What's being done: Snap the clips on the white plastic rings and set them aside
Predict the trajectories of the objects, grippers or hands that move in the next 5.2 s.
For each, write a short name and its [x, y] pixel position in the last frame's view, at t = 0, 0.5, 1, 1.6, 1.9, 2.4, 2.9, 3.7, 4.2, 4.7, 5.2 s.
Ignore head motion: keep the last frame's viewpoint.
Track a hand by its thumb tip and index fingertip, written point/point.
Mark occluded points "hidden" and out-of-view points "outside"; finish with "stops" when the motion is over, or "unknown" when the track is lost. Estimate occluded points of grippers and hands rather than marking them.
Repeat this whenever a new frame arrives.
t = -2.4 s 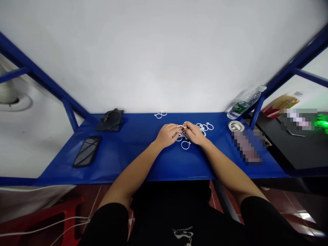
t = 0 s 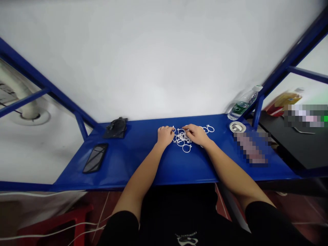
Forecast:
white plastic clip ring: [172, 130] [171, 132] [171, 132] [168, 132] [169, 129] [180, 132] [182, 133] hidden hidden hidden hidden
left hand: [172, 132]/[174, 130] [171, 131]/[170, 129] [169, 132]/[171, 130] [166, 131]/[167, 129] [166, 128]/[167, 128] [179, 132]/[180, 132] [180, 133]/[181, 133] [175, 134]/[178, 126] [173, 135]/[178, 123] [176, 132]/[180, 126] [178, 133]/[181, 131]
right hand: [186, 131]/[181, 128] [186, 132]/[180, 130] [186, 132]/[181, 130] [186, 132]/[180, 131] [185, 132]/[180, 131] [184, 133]/[180, 132] [186, 135]/[183, 133] [189, 129]/[184, 126] [182, 134]/[179, 130] [180, 135]/[182, 136] [182, 133]/[184, 136]

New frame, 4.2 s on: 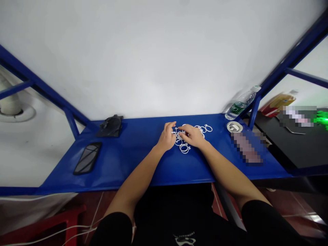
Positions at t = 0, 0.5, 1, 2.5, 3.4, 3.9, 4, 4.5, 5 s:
pile of white plastic rings: [181, 139] [181, 139] [181, 139] [181, 139] [181, 139] [182, 139] [181, 140] [177, 144] [177, 146]
left hand: [171, 134]/[176, 122] [174, 131]/[179, 125] [176, 132]/[179, 130] [176, 134]/[177, 135] [172, 130]/[177, 129] [185, 144]/[182, 128] [184, 146]/[181, 130] [180, 139]/[177, 128] [180, 139]/[180, 130]
right hand: [180, 133]/[177, 129] [178, 135]/[179, 135] [180, 132]/[182, 135] [180, 133]/[180, 136] [198, 119]/[203, 113] [183, 130]/[182, 124] [181, 132]/[179, 127] [176, 136]/[175, 134] [177, 136]/[176, 136]

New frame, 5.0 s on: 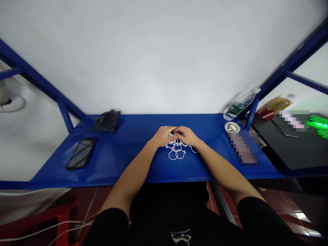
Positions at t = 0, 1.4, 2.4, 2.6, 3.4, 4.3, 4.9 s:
white plastic clip ring: hidden [183, 133] [177, 130] [176, 129] [182, 127] stops
left hand: [178, 137]/[179, 128] [176, 130]/[176, 129] [178, 129]/[178, 131] [178, 130]/[178, 131] [176, 129]/[177, 130] [178, 132]/[178, 132] [180, 130]/[179, 132]
right hand: [175, 134]/[174, 134] [185, 134]/[184, 131] [180, 129]/[178, 129] [180, 130]/[178, 131] [186, 127]/[182, 126] [185, 130]/[185, 131] [179, 130]/[180, 131]

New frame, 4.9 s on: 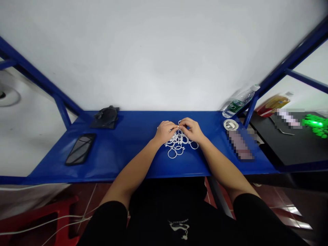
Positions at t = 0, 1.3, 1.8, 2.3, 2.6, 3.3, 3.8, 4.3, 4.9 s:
white plastic clip ring: [177, 127] [175, 123] [175, 117] stops
white plastic clip ring: hidden hidden hidden hidden [181, 131] [179, 127] [179, 123] [182, 117] [185, 121]
left hand: [179, 127]/[178, 129] [176, 126]/[177, 125] [176, 121]/[178, 121] [174, 128]/[173, 125] [174, 130]/[174, 128] [178, 127]/[177, 127] [178, 125]/[177, 127] [176, 123]/[176, 123] [176, 128]/[176, 126]
right hand: [179, 126]/[179, 128] [185, 123]/[184, 123] [181, 123]/[179, 122] [182, 126]/[180, 124] [184, 131]/[180, 130] [179, 127]/[178, 126] [179, 126]/[177, 126] [184, 120]/[182, 120] [187, 131]/[181, 131]

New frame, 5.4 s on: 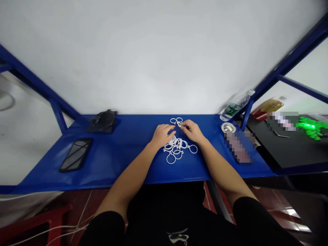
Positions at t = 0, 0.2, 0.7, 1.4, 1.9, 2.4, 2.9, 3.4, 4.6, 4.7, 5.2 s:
white plastic clip ring: hidden hidden hidden hidden [161, 132] [160, 132] [169, 125] [176, 128] stops
left hand: [175, 131]/[176, 128] [175, 131]/[176, 129] [175, 130]/[175, 131] [171, 126]/[173, 123] [160, 130]/[161, 128] [157, 130]/[159, 129] [164, 126]/[165, 126] [175, 130]/[175, 131] [173, 135]/[171, 135] [173, 136]/[171, 137] [171, 132]/[171, 135]
right hand: [181, 127]/[180, 127] [177, 131]/[176, 131] [177, 130]/[175, 130] [184, 123]/[183, 123] [182, 127]/[180, 127] [181, 128]/[179, 129] [179, 130]/[176, 128] [177, 130]/[175, 130] [179, 130]/[178, 128] [179, 130]/[178, 129] [178, 134]/[174, 132]

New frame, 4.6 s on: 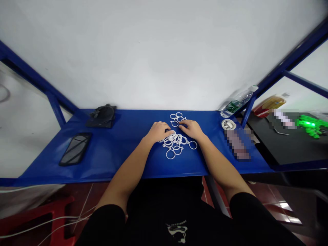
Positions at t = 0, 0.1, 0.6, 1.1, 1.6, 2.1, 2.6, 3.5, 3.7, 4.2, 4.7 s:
white plastic clip ring: hidden [167, 132] [172, 129] [171, 127] [176, 124] [176, 123] [184, 121] hidden hidden hidden hidden
white plastic clip ring: hidden hidden hidden hidden hidden hidden [172, 135] [179, 129] [179, 128] [177, 125] [180, 120]
left hand: [173, 131]/[171, 131] [173, 132]/[171, 133] [171, 128]/[171, 131] [167, 127]/[167, 130] [175, 125]/[176, 124] [174, 124]/[176, 123] [175, 135]/[176, 136] [176, 130]/[179, 128] [177, 129]/[178, 129] [176, 126]/[176, 128] [172, 123]/[175, 120]
right hand: [179, 126]/[178, 124] [179, 126]/[178, 125] [178, 130]/[174, 128] [173, 132]/[173, 129] [177, 127]/[175, 126] [178, 124]/[177, 125] [185, 120]/[183, 119] [180, 127]/[178, 128] [180, 126]/[176, 126] [177, 127]/[175, 127] [183, 121]/[182, 121]

